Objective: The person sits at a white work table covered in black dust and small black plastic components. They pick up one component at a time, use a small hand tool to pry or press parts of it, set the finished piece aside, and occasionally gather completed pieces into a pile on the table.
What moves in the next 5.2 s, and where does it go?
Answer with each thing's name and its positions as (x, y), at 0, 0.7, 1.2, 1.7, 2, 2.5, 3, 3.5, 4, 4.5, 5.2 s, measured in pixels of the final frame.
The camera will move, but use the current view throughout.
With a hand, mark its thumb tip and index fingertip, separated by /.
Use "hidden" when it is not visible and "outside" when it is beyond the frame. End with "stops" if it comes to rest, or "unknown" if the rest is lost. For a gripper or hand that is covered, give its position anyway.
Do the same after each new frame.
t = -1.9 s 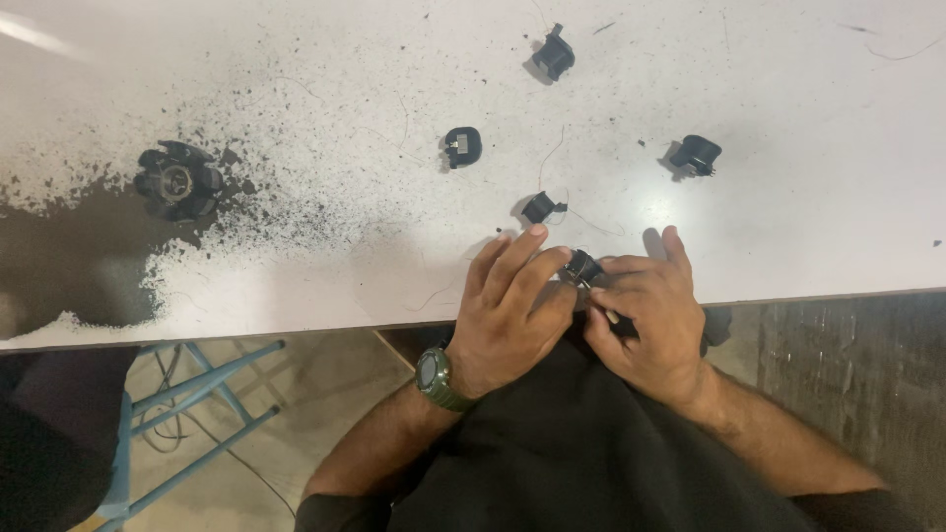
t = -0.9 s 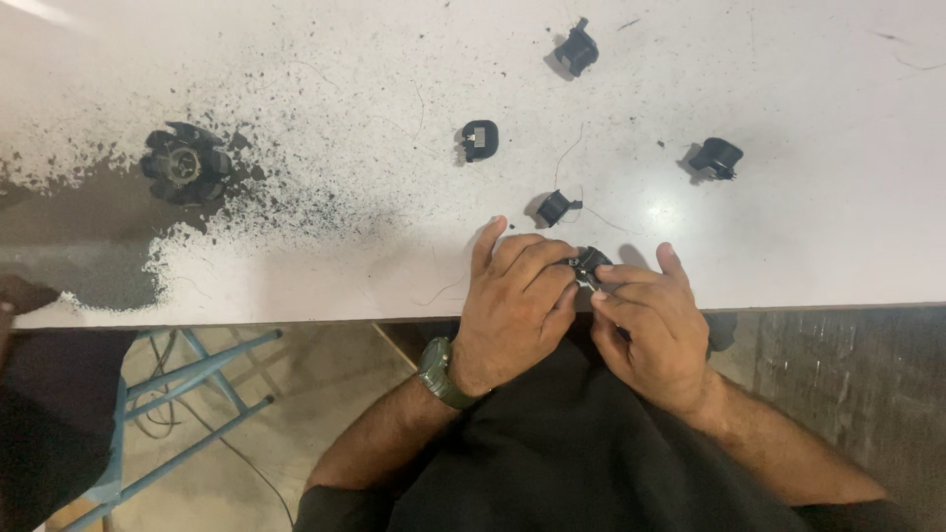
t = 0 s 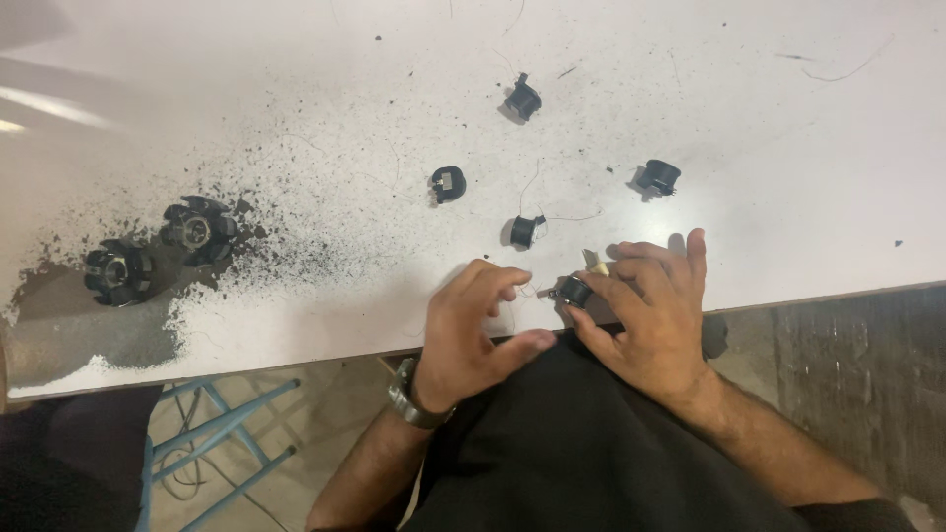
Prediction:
small black coil bobbin: (572, 291) (576, 287) (575, 288) (584, 286) (578, 287) (592, 287) (637, 198) stops
small black coil bobbin: (523, 231) (523, 231) (523, 231) (523, 231) (523, 231) (523, 231) (523, 231) (553, 276) (569, 276) stops
small blade with tape-wrapped handle: (597, 266) (601, 267) (604, 268) (616, 323) (607, 315) (618, 312) (685, 244) (602, 247) (597, 248) (607, 302) (603, 321)
left hand: (552, 331)/(526, 286) (558, 314)/(557, 300) (553, 302)/(549, 294) (581, 311)/(569, 303) (577, 310)/(568, 303) (578, 301)/(571, 294) (537, 245)/(502, 196) (547, 294)/(546, 258) (559, 297)/(567, 279) (563, 299)/(556, 285) (567, 302)/(564, 298)
right hand: (574, 314)/(586, 277) (579, 312)/(592, 281) (584, 313)/(593, 282) (611, 324)/(621, 318) (603, 321)/(609, 317) (609, 307)/(617, 302) (679, 259)/(679, 253) (580, 307)/(584, 259) (582, 297)/(587, 260) (602, 305)/(612, 295) (591, 312)/(594, 306)

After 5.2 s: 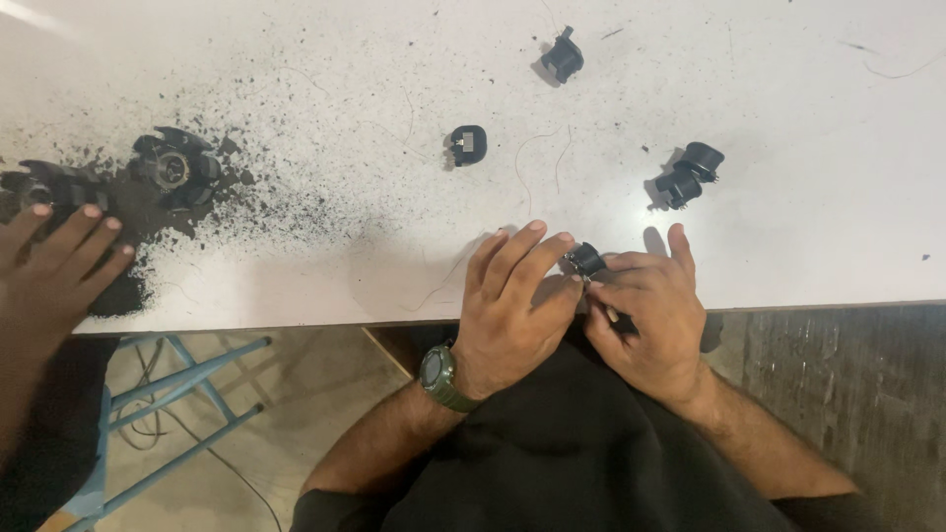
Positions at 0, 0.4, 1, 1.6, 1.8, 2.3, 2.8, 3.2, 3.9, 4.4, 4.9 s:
small black coil bobbin: (584, 260) (581, 258) (583, 257) (587, 265) (584, 266) (584, 273) (594, 275) (598, 278) (797, 176) stops
small black coil bobbin: (467, 145) (467, 145) (467, 145) (467, 145) (467, 145) (467, 145) (467, 145) (467, 145) (495, 169) (586, 265) (583, 267)
small blade with tape-wrapped handle: (608, 309) (608, 308) (605, 301) (609, 236) (610, 239) (610, 243) (613, 299) (615, 312) (528, 347) (616, 230) (621, 292)
left hand: (574, 286)/(572, 282) (561, 277)/(560, 277) (557, 286)/(558, 277) (565, 273)/(562, 261) (549, 275)/(547, 273) (560, 272)/(556, 269) (573, 291)/(559, 286) (579, 291)/(569, 289) (501, 184)/(481, 146) (566, 279)/(573, 265) (563, 287)/(560, 283)
right hand: (594, 298)/(601, 293) (594, 298)/(599, 293) (598, 290)/(595, 289) (584, 289)/(595, 251) (581, 290)/(597, 256) (588, 294)/(595, 261) (603, 307)/(613, 301) (606, 308)/(617, 308) (550, 352)/(530, 356) (596, 290)/(600, 249) (612, 297)/(625, 293)

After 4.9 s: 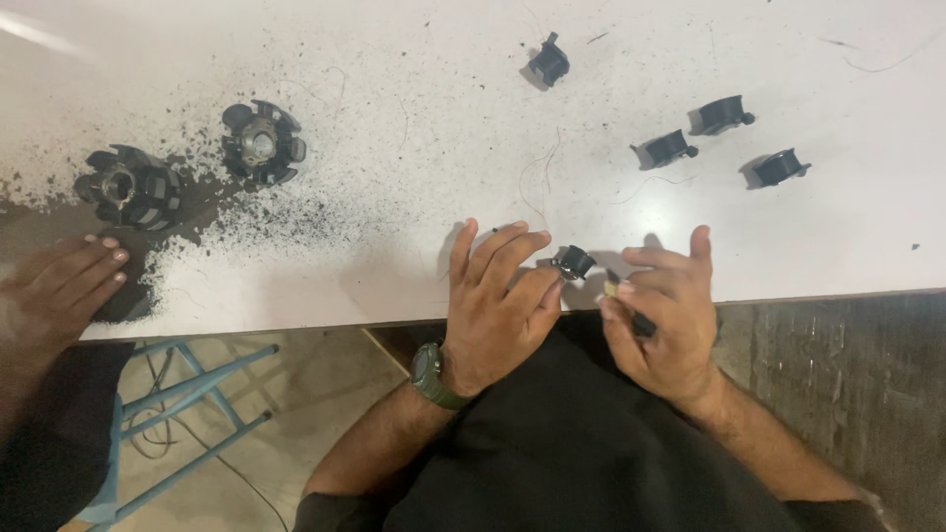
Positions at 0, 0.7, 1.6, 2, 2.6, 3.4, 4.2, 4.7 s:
small blade with tape-wrapped handle: (612, 287) (600, 310) (585, 298) (582, 292) (598, 286) (591, 241) stops
left hand: (556, 284)/(552, 280) (559, 290)/(556, 286) (561, 283)/(557, 273) (555, 283)/(560, 266) (528, 274)/(527, 260) (550, 285)/(551, 277) (543, 284)/(537, 274) (558, 292)/(558, 281)
right hand: (604, 292)/(616, 287) (590, 303)/(592, 295) (591, 303)/(593, 305) (586, 295)/(584, 295) (593, 304)/(576, 288) (569, 289)/(578, 256) (608, 277)/(601, 252) (576, 293)/(586, 259)

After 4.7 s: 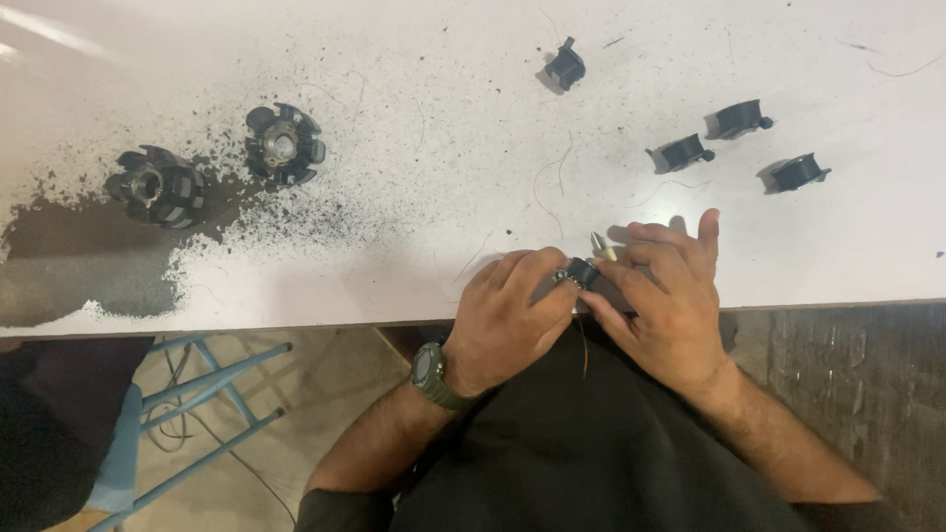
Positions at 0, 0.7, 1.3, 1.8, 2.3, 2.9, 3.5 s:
small blade with tape-wrapped handle: (605, 248) (606, 296) (598, 291) hidden hidden hidden (708, 55)
left hand: (570, 296)/(570, 286) (565, 290)/(553, 285) (577, 291)/(566, 284) (563, 233)/(558, 193) (494, 197)/(487, 169) (495, 248)/(488, 233) (564, 193)/(581, 115)
right hand: (588, 298)/(598, 264) (609, 300)/(619, 296) (608, 297)/(609, 297) (665, 223)/(683, 200) (699, 5)/outside outside (775, 27)/outside

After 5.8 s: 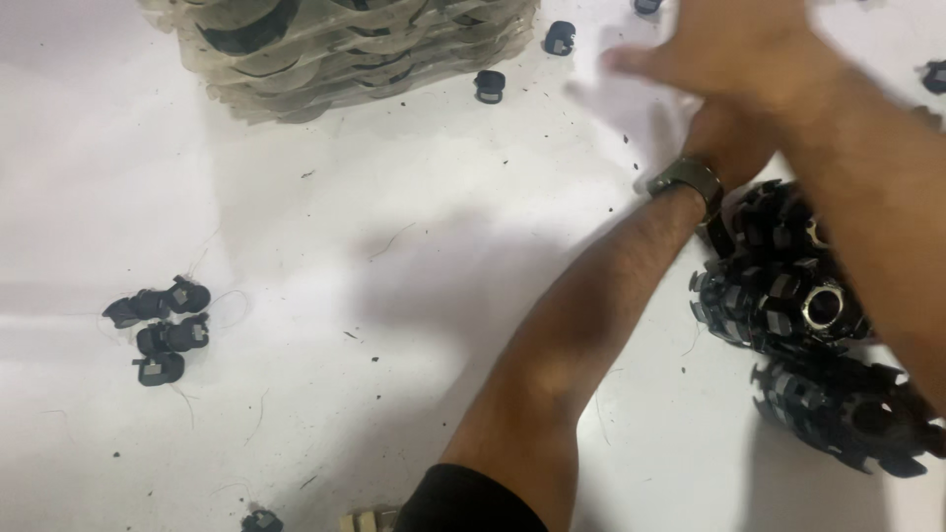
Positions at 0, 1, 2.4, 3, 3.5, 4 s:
small blade with tape-wrapped handle: (367, 522) (367, 522) (367, 522) (356, 488) outside outside
left hand: (813, 59)/(795, 99) (819, 73)/(811, 96) (311, 524)/(356, 453) (292, 462)/(243, 382) outside (130, 531)/(17, 514)
right hand: (607, 69)/(678, 24) (772, 79)/(794, 67) unknown

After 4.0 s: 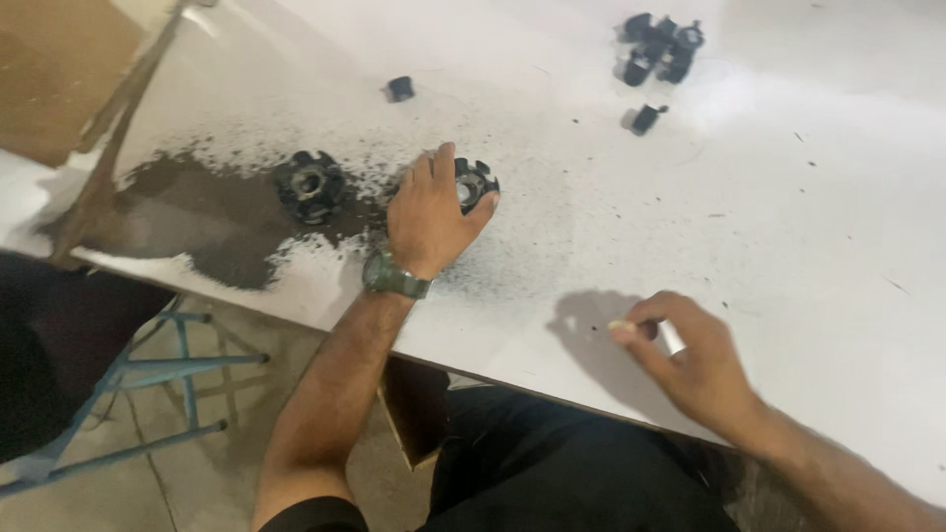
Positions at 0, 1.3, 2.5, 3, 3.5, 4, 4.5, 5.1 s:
small blade with tape-wrapped handle: (621, 328) (732, 359) (684, 379) (687, 372) (667, 367) (697, 366) (691, 387) (672, 376)
round black stator with metal hub: (466, 189) (608, 344) (625, 356) (626, 358) (623, 357) (620, 363) (631, 370) (633, 372)
left hand: (494, 209)/(447, 146) (587, 318)/(583, 302) (621, 364)/(624, 349) (622, 362)/(617, 354) (620, 360)/(616, 351) (613, 350)/(614, 335) (615, 356)/(619, 341) (609, 369)/(613, 353)
right hand: (612, 342)/(622, 335) (698, 387)/(721, 369) (645, 383)/(655, 366) (647, 382)/(660, 366) (642, 381)/(648, 366) (648, 371)/(664, 356) (644, 386)/(658, 375) (640, 385)/(652, 375)

